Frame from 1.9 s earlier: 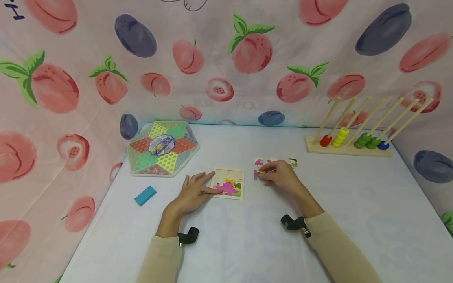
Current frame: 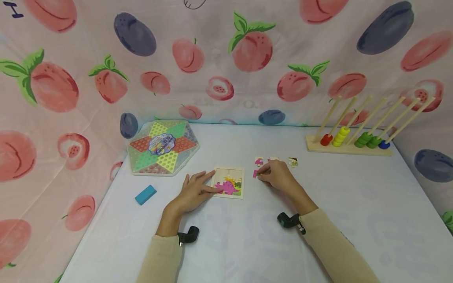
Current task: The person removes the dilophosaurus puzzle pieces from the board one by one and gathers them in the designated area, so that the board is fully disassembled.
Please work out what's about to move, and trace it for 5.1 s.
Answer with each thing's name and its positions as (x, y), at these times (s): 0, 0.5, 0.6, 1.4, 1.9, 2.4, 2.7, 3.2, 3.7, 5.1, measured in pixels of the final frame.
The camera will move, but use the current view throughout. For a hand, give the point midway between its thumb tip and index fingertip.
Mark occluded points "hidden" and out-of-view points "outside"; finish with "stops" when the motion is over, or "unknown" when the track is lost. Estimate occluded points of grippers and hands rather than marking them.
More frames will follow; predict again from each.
right hand: (259, 176) (259, 175) (259, 173) (232, 176) (227, 178) stops

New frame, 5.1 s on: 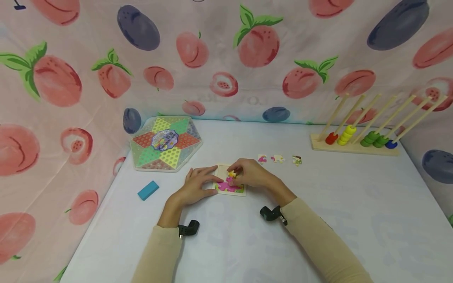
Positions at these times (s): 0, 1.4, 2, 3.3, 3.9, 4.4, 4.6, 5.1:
pink and yellow cross-shaped puzzle piece: (231, 177) (281, 171) (278, 174) stops
right hand: (230, 177) (282, 168) (280, 172) (279, 173) (279, 174) (274, 167) (266, 162) (245, 169)

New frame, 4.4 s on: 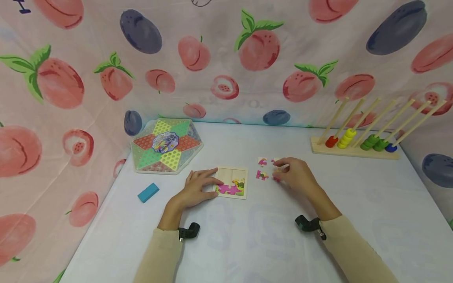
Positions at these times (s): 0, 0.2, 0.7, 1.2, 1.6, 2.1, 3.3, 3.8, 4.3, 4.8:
yellow and green edge puzzle piece: (239, 182) (239, 182) (239, 182) (239, 182) (239, 182) (238, 182) (238, 181) (251, 173) (285, 172) (298, 179)
right hand: (274, 170) (266, 164) (245, 171) (236, 182) (236, 184) (236, 183) (236, 183) (252, 175) (289, 172) (301, 178)

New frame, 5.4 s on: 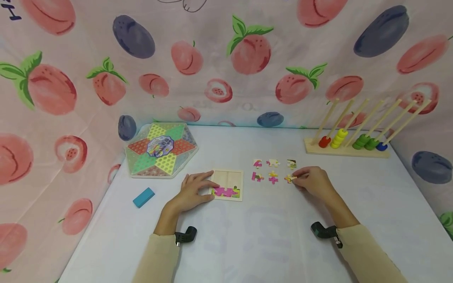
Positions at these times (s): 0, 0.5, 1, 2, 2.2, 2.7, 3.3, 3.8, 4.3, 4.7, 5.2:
right hand: (293, 178) (293, 180) (293, 180) (249, 178) (235, 182) (220, 186) (218, 188) (219, 187) stops

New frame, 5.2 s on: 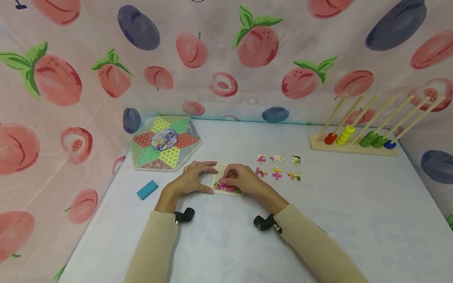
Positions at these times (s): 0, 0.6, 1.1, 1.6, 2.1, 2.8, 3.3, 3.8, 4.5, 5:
pink and green corner puzzle piece: (222, 183) (235, 170) (258, 164) (262, 176) (260, 187) (259, 188) stops
right hand: (223, 180) (236, 165) (256, 164) (264, 177) (261, 186) (260, 188) (261, 189) (260, 189) (251, 180) (233, 175)

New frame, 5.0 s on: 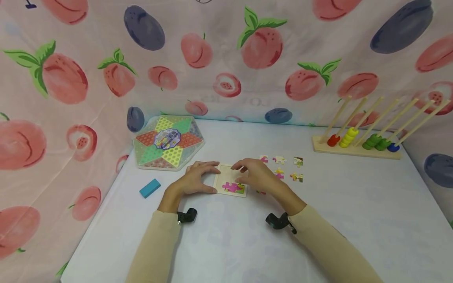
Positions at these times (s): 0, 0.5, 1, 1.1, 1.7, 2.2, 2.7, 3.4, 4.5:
mostly pink puzzle piece: (231, 187) (231, 187) (230, 187) (230, 187) (230, 187) (230, 187) (230, 186) (233, 180) (281, 178)
right hand: (235, 175) (230, 183) (229, 185) (229, 186) (229, 186) (230, 187) (229, 187) (234, 179) (283, 180)

